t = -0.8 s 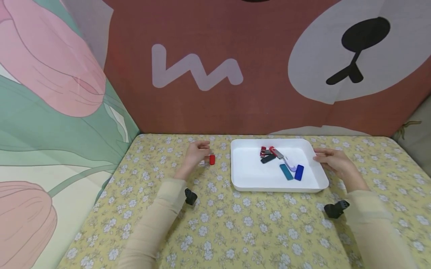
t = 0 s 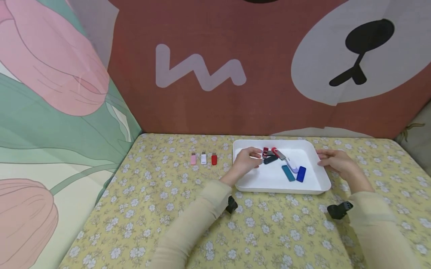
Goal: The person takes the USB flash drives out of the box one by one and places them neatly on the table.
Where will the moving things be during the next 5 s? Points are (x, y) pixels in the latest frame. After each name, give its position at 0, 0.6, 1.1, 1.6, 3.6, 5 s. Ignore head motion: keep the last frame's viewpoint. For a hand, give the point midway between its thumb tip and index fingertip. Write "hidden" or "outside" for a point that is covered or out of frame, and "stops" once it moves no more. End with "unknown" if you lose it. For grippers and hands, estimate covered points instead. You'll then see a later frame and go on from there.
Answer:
teal USB flash drive: (288, 173) (288, 173) (288, 173) (289, 173) (290, 174) (284, 164)
left hand: (264, 157) (279, 163) (287, 166) (289, 166) (295, 172) (288, 160)

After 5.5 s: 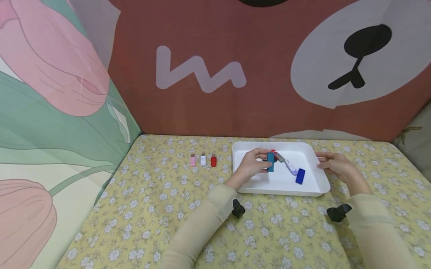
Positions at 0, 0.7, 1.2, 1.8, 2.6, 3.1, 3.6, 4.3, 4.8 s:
teal USB flash drive: (271, 162) (251, 159) (238, 158) (223, 155) (194, 155) (186, 157) (184, 159) stops
left hand: (273, 158) (253, 155) (240, 154) (224, 152) (195, 151) (185, 152) (184, 154) stops

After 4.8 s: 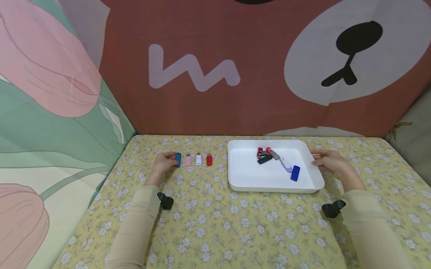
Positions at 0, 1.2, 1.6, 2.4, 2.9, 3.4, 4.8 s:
left hand: (178, 157) (176, 157) (186, 152) (255, 156) (280, 164) (291, 169) (296, 174)

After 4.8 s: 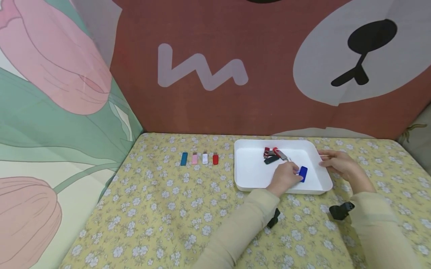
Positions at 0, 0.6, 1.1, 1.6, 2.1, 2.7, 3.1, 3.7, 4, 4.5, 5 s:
dark blue USB flash drive: (303, 173) (304, 173) (304, 173) (308, 177) (308, 182) (303, 173) (293, 164) (266, 163) (254, 163) (234, 163) (220, 164)
left hand: (303, 175) (303, 175) (306, 176) (304, 179) (305, 184) (302, 176) (294, 167) (269, 160) (257, 160) (237, 156) (222, 157)

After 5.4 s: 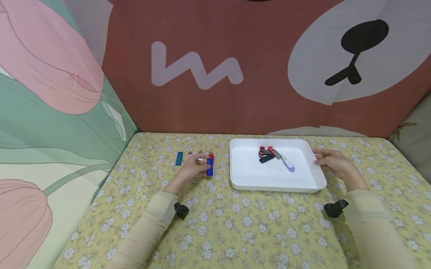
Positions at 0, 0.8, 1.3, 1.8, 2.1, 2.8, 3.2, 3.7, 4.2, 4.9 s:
left hand: (211, 161) (213, 168) (213, 169) (213, 169) (213, 166) (232, 149) (255, 149) (275, 154) (285, 156) (289, 162)

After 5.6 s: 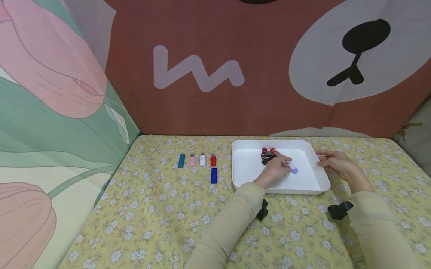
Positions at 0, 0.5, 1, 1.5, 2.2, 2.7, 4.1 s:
white and lilac USB flash drive: (292, 167) (293, 168) (285, 168) (285, 168) (282, 163) (284, 161) (243, 161)
left hand: (294, 165) (297, 168) (292, 171) (287, 168) (287, 167) (287, 164) (243, 158)

